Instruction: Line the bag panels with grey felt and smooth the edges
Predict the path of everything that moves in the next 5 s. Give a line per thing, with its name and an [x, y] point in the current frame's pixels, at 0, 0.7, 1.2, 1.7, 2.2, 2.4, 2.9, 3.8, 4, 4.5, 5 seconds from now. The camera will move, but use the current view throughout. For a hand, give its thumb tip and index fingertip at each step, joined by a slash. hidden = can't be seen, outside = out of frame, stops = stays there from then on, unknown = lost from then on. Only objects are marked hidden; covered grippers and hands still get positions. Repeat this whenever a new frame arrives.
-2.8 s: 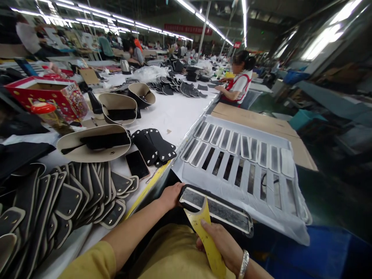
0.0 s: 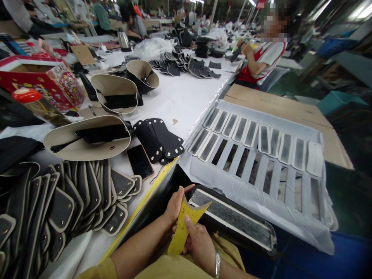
yellow plastic scraper: [185, 223] [189, 223] [190, 224] [191, 224] [192, 230] [195, 230] [226, 233] [185, 182] [203, 178] [195, 183] [196, 181]
black bag with grey felt base: [231, 219] [231, 218] [234, 221] [235, 220] [236, 225] [239, 224] [240, 229] [232, 228] [234, 228] [230, 227] [226, 223]
left hand: [181, 186]/[193, 186] [185, 186]/[194, 186] [187, 186]/[196, 187] [189, 187]/[197, 187] [201, 193]/[199, 189] [204, 195]/[199, 194] [185, 198]/[190, 189] [191, 201]/[192, 189] [185, 206]/[191, 191] [187, 208]/[191, 191] [188, 205]/[190, 192]
right hand: [185, 215]/[177, 229] [187, 215]/[181, 228] [188, 215]/[180, 227] [190, 217]/[181, 228] [192, 219]/[186, 233] [194, 220]/[187, 233] [224, 221]/[218, 224] [181, 182]/[181, 180] [191, 176]/[190, 176] [184, 183]/[183, 184] [184, 186]/[181, 184]

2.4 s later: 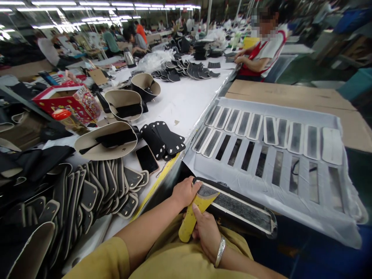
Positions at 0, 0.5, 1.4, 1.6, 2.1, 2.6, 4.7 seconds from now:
yellow plastic scraper: [194, 212] [216, 208] [183, 172] [197, 166] [191, 171] [193, 170] hidden
black bag with grey felt base: [234, 207] [237, 211] [227, 209] [228, 209] [224, 207] [220, 205] [225, 207]
left hand: [201, 183]/[198, 184] [186, 187]/[191, 181] [190, 188]/[192, 180] [185, 193]/[192, 182] [186, 195]/[191, 182] [188, 192]/[191, 183] [183, 199]/[192, 183]
right hand: [192, 203]/[188, 216] [212, 197]/[210, 203] [179, 172]/[180, 171] [187, 166]/[187, 166] [182, 172]/[182, 174] [183, 176]/[180, 174] unknown

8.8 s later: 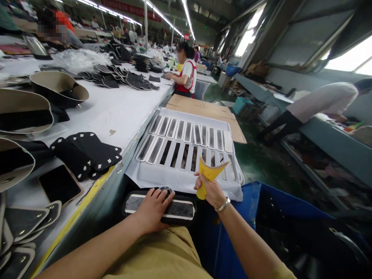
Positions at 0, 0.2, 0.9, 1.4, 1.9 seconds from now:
yellow plastic scraper: [207, 176] [198, 173] [186, 204] [215, 194] [198, 209]
left hand: [169, 227]/[175, 193] [180, 229]/[182, 194] [184, 225]/[183, 198] [159, 230]/[165, 193] [162, 225]/[165, 196]
right hand: [198, 175]/[194, 177] [195, 168]/[192, 177] [178, 196]/[182, 199] [205, 193]/[206, 195] [187, 221]/[192, 200]

